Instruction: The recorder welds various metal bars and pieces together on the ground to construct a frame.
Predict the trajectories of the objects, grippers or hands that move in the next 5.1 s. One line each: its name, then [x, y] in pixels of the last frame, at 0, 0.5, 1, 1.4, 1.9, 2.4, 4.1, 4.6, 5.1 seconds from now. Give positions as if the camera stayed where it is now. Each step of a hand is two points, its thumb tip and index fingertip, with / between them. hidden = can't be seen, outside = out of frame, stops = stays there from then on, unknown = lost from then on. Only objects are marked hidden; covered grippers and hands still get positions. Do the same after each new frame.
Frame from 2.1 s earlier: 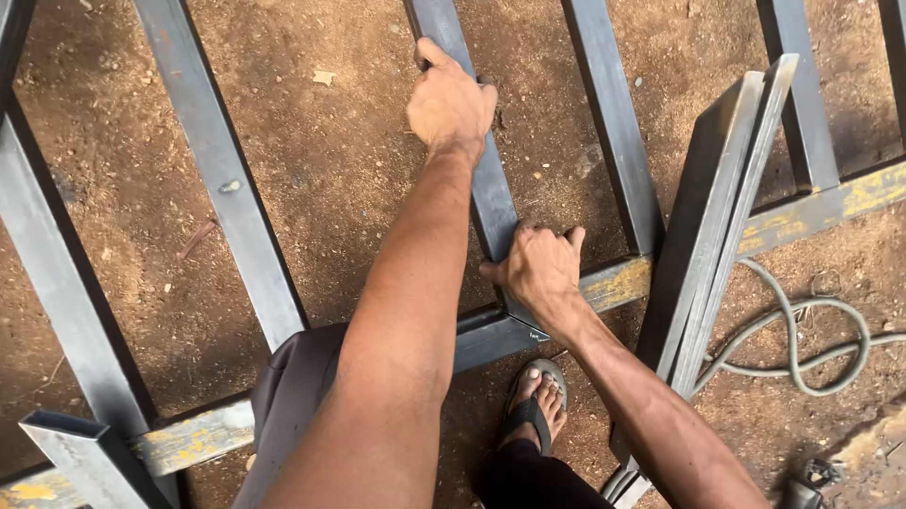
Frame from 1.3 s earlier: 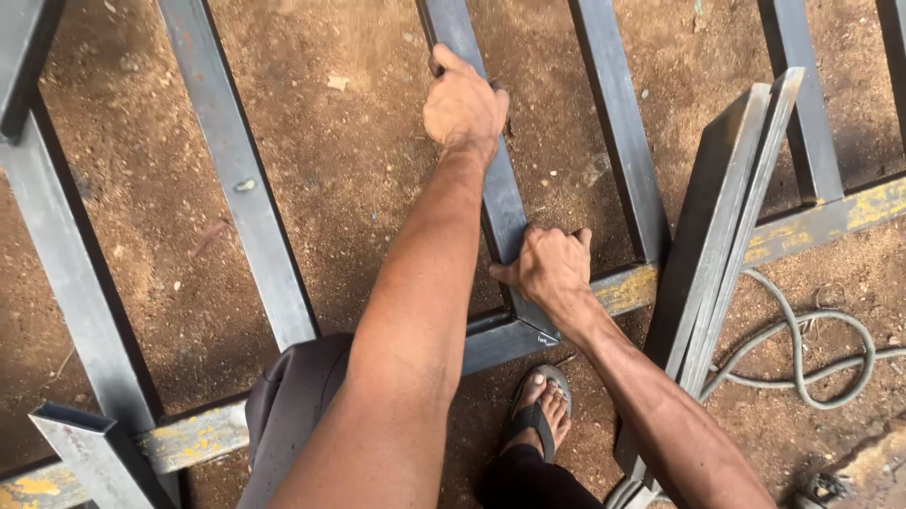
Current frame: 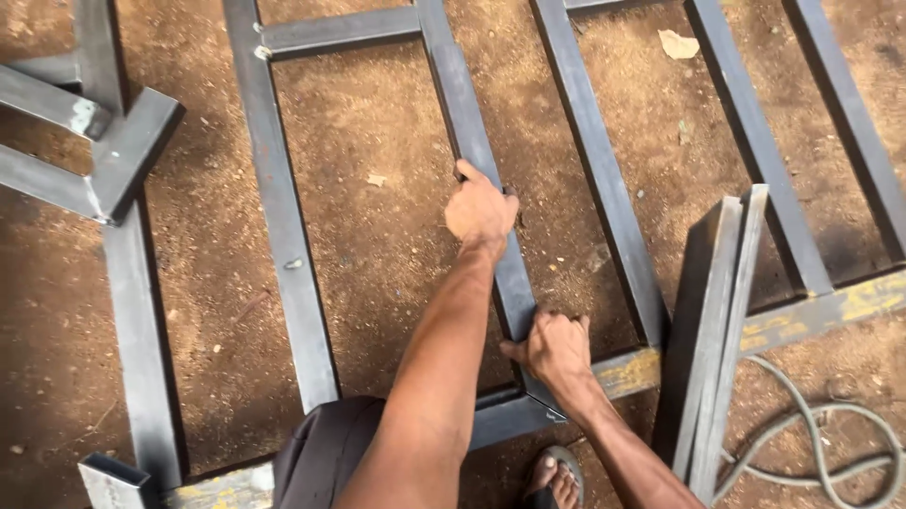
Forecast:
welding electrode holder: outside outside outside outside outside outside hidden [600, 476] [595, 478]
left hand: [512, 192]/[457, 170] [512, 195]/[453, 171] [503, 197]/[458, 175] [488, 195]/[430, 167] [475, 197]/[453, 198] [474, 188]/[440, 179] [481, 196]/[442, 166] [491, 196]/[436, 163] [490, 198]/[435, 167]
right hand: [504, 343]/[541, 326] [502, 349]/[540, 328] [500, 350]/[546, 319] [493, 374]/[529, 317] [457, 449]/[440, 419] [486, 464]/[469, 433] unknown

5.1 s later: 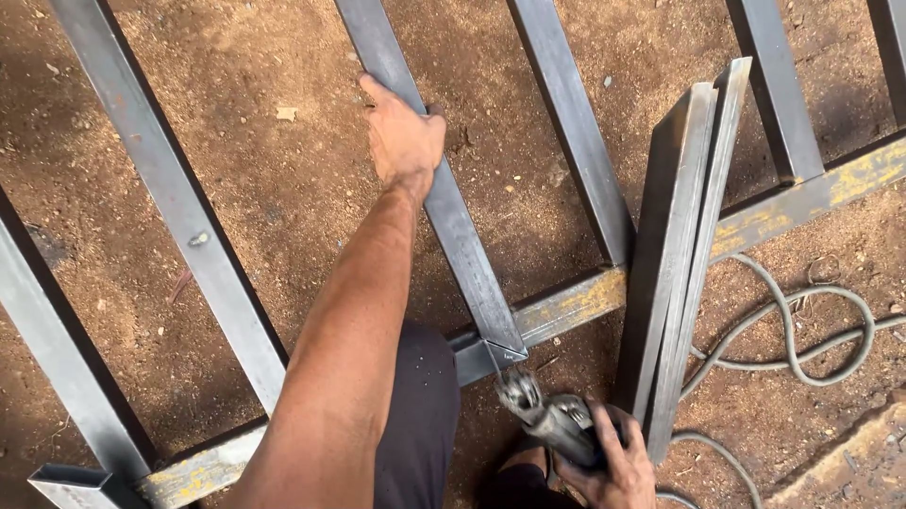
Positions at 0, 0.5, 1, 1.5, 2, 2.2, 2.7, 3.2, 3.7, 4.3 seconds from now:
right hand: [557, 458]/[593, 401] [555, 458]/[591, 400] [556, 456]/[590, 400] [557, 450]/[595, 398] [553, 458]/[591, 395] [552, 451]/[589, 398] [550, 455]/[587, 399] [567, 465]/[597, 418] [546, 450]/[585, 401] [546, 453]/[585, 401]

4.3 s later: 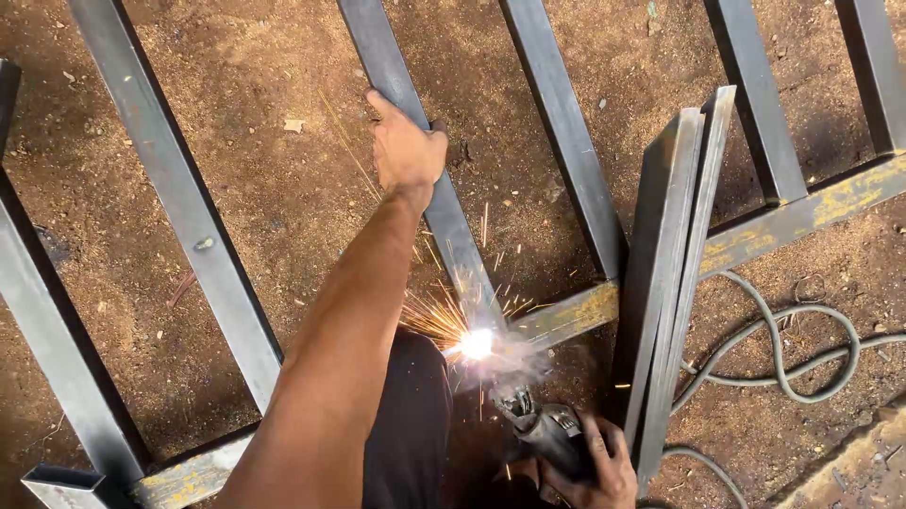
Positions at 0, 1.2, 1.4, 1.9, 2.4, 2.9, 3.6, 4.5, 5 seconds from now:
left hand: [440, 126]/[360, 92] [437, 121]/[363, 88] [436, 123]/[363, 92] [437, 121]/[361, 90] [434, 121]/[365, 90] [439, 122]/[365, 89] [439, 124]/[365, 91] [440, 127]/[378, 96] [440, 127]/[362, 93]

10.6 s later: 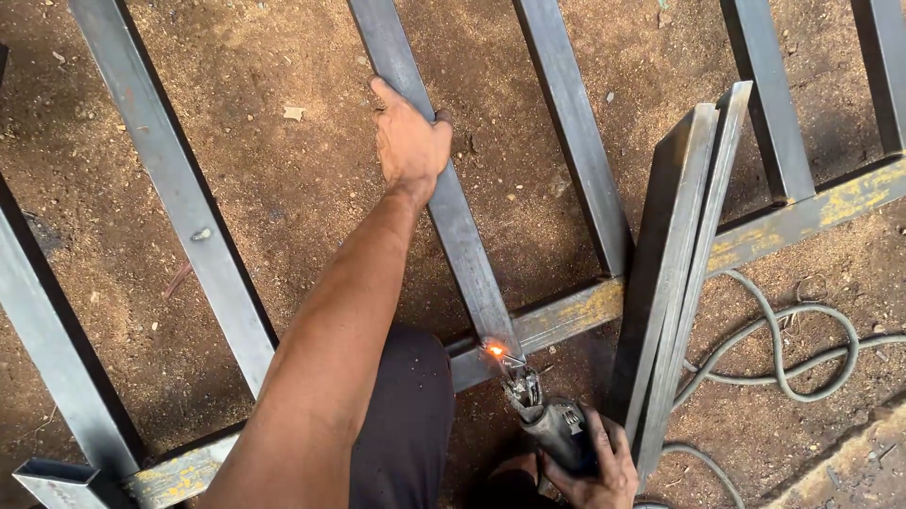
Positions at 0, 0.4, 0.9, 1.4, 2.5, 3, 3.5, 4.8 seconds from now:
right hand: [546, 455]/[587, 408] [542, 453]/[583, 403] [552, 460]/[597, 409] [546, 454]/[589, 402] [554, 459]/[599, 410] [556, 456]/[605, 411] [551, 458]/[594, 407] [556, 462]/[603, 417]

